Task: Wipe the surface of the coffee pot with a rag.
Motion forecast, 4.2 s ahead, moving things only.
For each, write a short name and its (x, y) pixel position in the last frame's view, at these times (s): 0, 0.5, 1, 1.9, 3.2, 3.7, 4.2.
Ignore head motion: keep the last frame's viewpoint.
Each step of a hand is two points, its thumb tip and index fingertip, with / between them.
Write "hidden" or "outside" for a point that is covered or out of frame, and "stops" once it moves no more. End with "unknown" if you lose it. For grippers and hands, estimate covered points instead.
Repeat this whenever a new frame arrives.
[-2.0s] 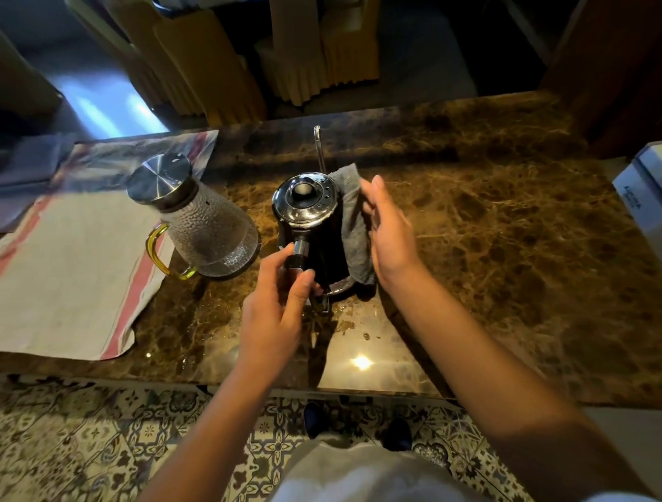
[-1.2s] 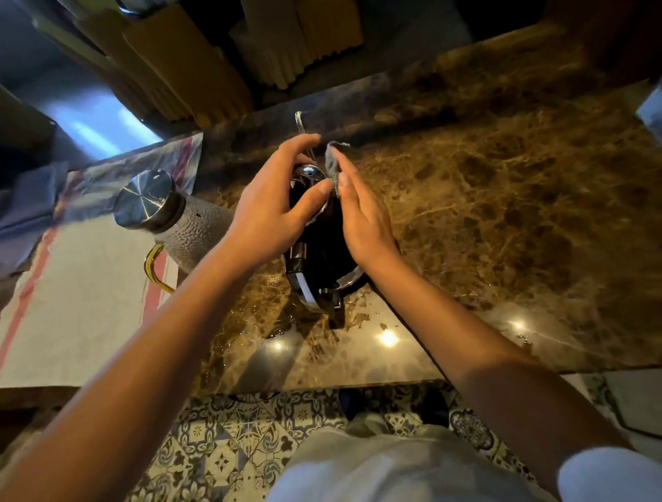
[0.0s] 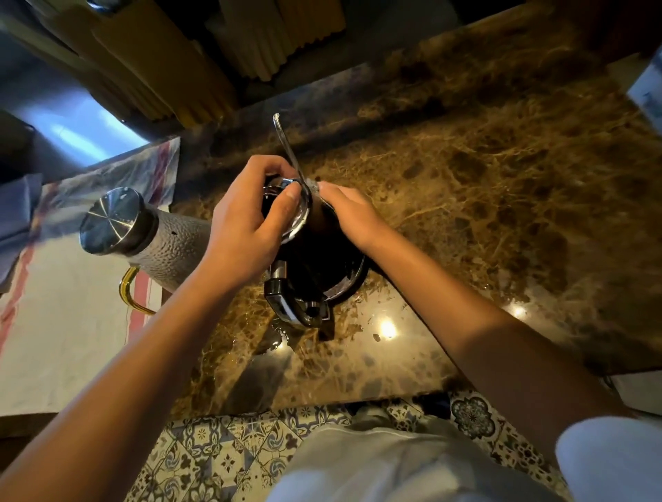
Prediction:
gray rag: (318, 191) (323, 203) (345, 225) (347, 227) (351, 281) (345, 278) (374, 267)
right hand: (319, 188)/(296, 198) (321, 229)/(322, 190) (327, 254)/(338, 211) (311, 262)/(333, 217) (325, 279)/(350, 239) (318, 291)/(359, 227) (362, 253)/(365, 221)

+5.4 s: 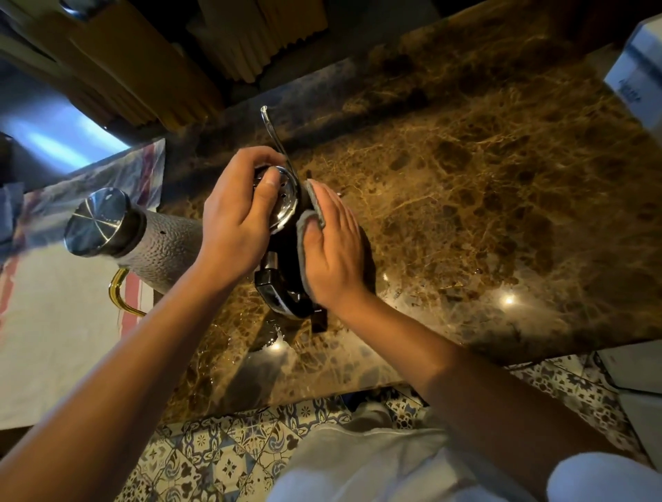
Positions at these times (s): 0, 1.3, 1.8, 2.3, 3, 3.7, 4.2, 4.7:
black gooseneck coffee pot: (295, 236) (303, 240) (304, 231) (301, 239) (307, 237) (303, 238) (308, 237) (312, 239)
gray rag: (309, 230) (315, 169) (372, 193) (364, 250) (365, 264) (336, 235) (397, 275) (395, 231)
left hand: (273, 173)/(278, 159) (305, 201)/(296, 155) (309, 197)/(290, 157) (309, 198)/(285, 158) (286, 189)/(286, 160) (288, 191)/(290, 160) (285, 192)/(290, 163) (320, 217)/(302, 166)
right hand: (308, 218)/(311, 188) (309, 135)/(294, 148) (375, 156)/(351, 164) (387, 217)/(364, 220) (332, 291)/(369, 228) (325, 213)/(320, 188) (391, 242)/(383, 231) (384, 197)/(368, 188)

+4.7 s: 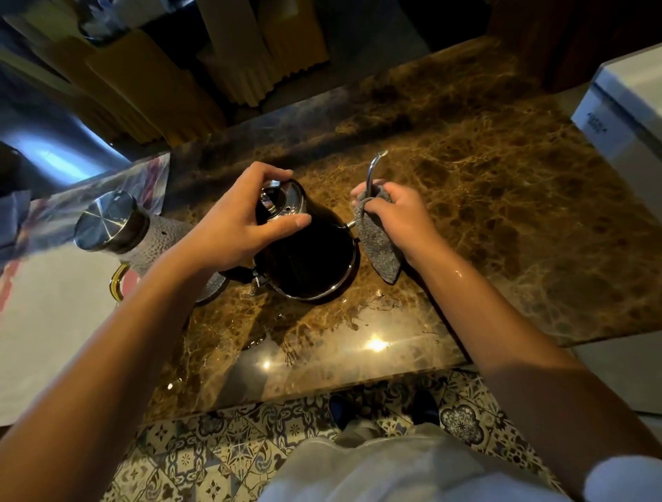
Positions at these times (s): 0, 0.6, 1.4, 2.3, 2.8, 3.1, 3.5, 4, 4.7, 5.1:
gray rag: (376, 236) (389, 308) (359, 217) (332, 233) (325, 197) (349, 242) (327, 252) (357, 259) (363, 250) (347, 260)
left hand: (306, 217)/(292, 175) (308, 220)/(306, 172) (311, 226)/(310, 179) (297, 215)/(297, 181) (301, 213)/(296, 183) (302, 215)/(296, 184) (292, 216)/(298, 183) stops
right hand: (366, 206)/(352, 196) (375, 283)/(356, 274) (372, 195)/(349, 167) (324, 237)/(333, 204) (321, 190)/(309, 213) (336, 245)/(349, 215) (319, 270)/(334, 200) (329, 290)/(353, 217) (343, 275)/(353, 219) (327, 280)/(343, 208)

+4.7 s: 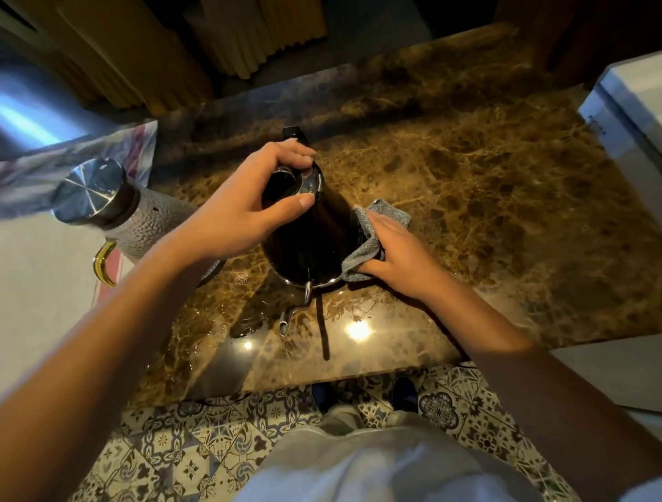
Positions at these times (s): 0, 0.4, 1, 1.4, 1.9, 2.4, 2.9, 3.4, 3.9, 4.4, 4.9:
gray rag: (368, 240) (353, 249) (346, 238) (359, 253) (370, 194) (345, 196) (342, 239) (364, 248) (362, 249) (340, 211) (324, 241)
left hand: (307, 198)/(308, 163) (307, 199)/(309, 164) (306, 200)/(309, 168) (303, 199)/(308, 166) (304, 201)/(309, 168) (305, 200)/(310, 168) (307, 201)/(311, 169) (306, 203)/(312, 167) (304, 203)/(312, 167) (324, 199)/(299, 148) (311, 226)/(326, 169)
right hand: (347, 264)/(360, 207) (332, 270)/(350, 194) (328, 234)/(341, 194) (347, 267)/(354, 202) (371, 166)/(359, 155) (350, 186)/(332, 190) (326, 242)/(354, 198) (347, 256)/(362, 208) (344, 267)/(357, 208) (333, 166)/(318, 181) (327, 222)/(340, 184)

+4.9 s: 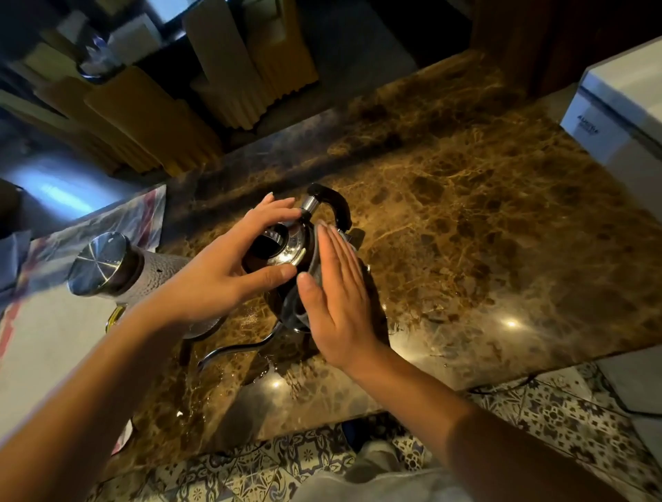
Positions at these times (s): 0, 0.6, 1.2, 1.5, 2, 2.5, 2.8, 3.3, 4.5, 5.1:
black gooseneck coffee pot: (295, 267) (299, 269) (307, 269) (305, 275) (301, 270) (308, 275) (306, 275) (309, 277) (317, 274) (319, 275)
gray rag: (309, 284) (314, 293) (362, 286) (364, 215) (374, 249) (402, 239) (381, 266) (412, 293) (410, 289) (387, 314)
left hand: (292, 272)/(302, 217) (295, 271)/(304, 223) (293, 273)/(303, 230) (294, 274)/(302, 235) (296, 259)/(289, 233) (308, 244)/(306, 211) (304, 243)/(305, 210) (307, 242)/(307, 210) (298, 227)/(289, 206) (297, 226)/(301, 211)
right hand: (306, 267)/(321, 227) (325, 250)/(325, 231) (354, 236)/(367, 263) (359, 172)/(351, 167) (361, 207)/(356, 224) (418, 194)/(404, 197) (360, 229)/(350, 250) (385, 266)/(383, 274) (426, 265)/(431, 259) (373, 301)/(361, 302)

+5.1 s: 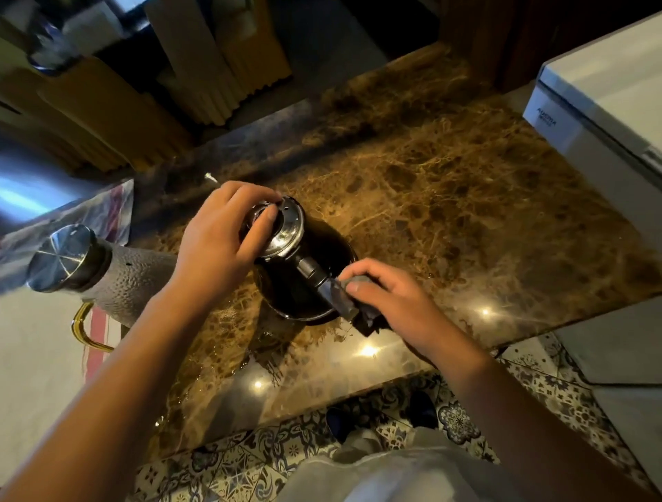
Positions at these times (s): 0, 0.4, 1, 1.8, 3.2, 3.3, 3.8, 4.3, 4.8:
black gooseneck coffee pot: (296, 259) (297, 267) (301, 266) (293, 263) (264, 210) (265, 210) (254, 206) stops
gray rag: (364, 295) (340, 316) (339, 212) (361, 274) (316, 211) (318, 208) (314, 216) (345, 244) (427, 244)
left hand: (272, 210)/(276, 196) (270, 215)/(280, 205) (271, 218)/(284, 205) (269, 214)/(283, 202) (242, 206)/(229, 169) (239, 206)/(224, 172) (302, 212)/(301, 205) (335, 216)/(323, 197) (391, 226)/(386, 223)
right hand: (350, 284)/(339, 285) (326, 310)/(309, 298) (351, 213)/(342, 199) (360, 271)/(353, 264) (291, 183)/(283, 167) (300, 178)/(288, 167) (298, 185)/(289, 175) (352, 220)/(349, 220) (428, 160)/(415, 169)

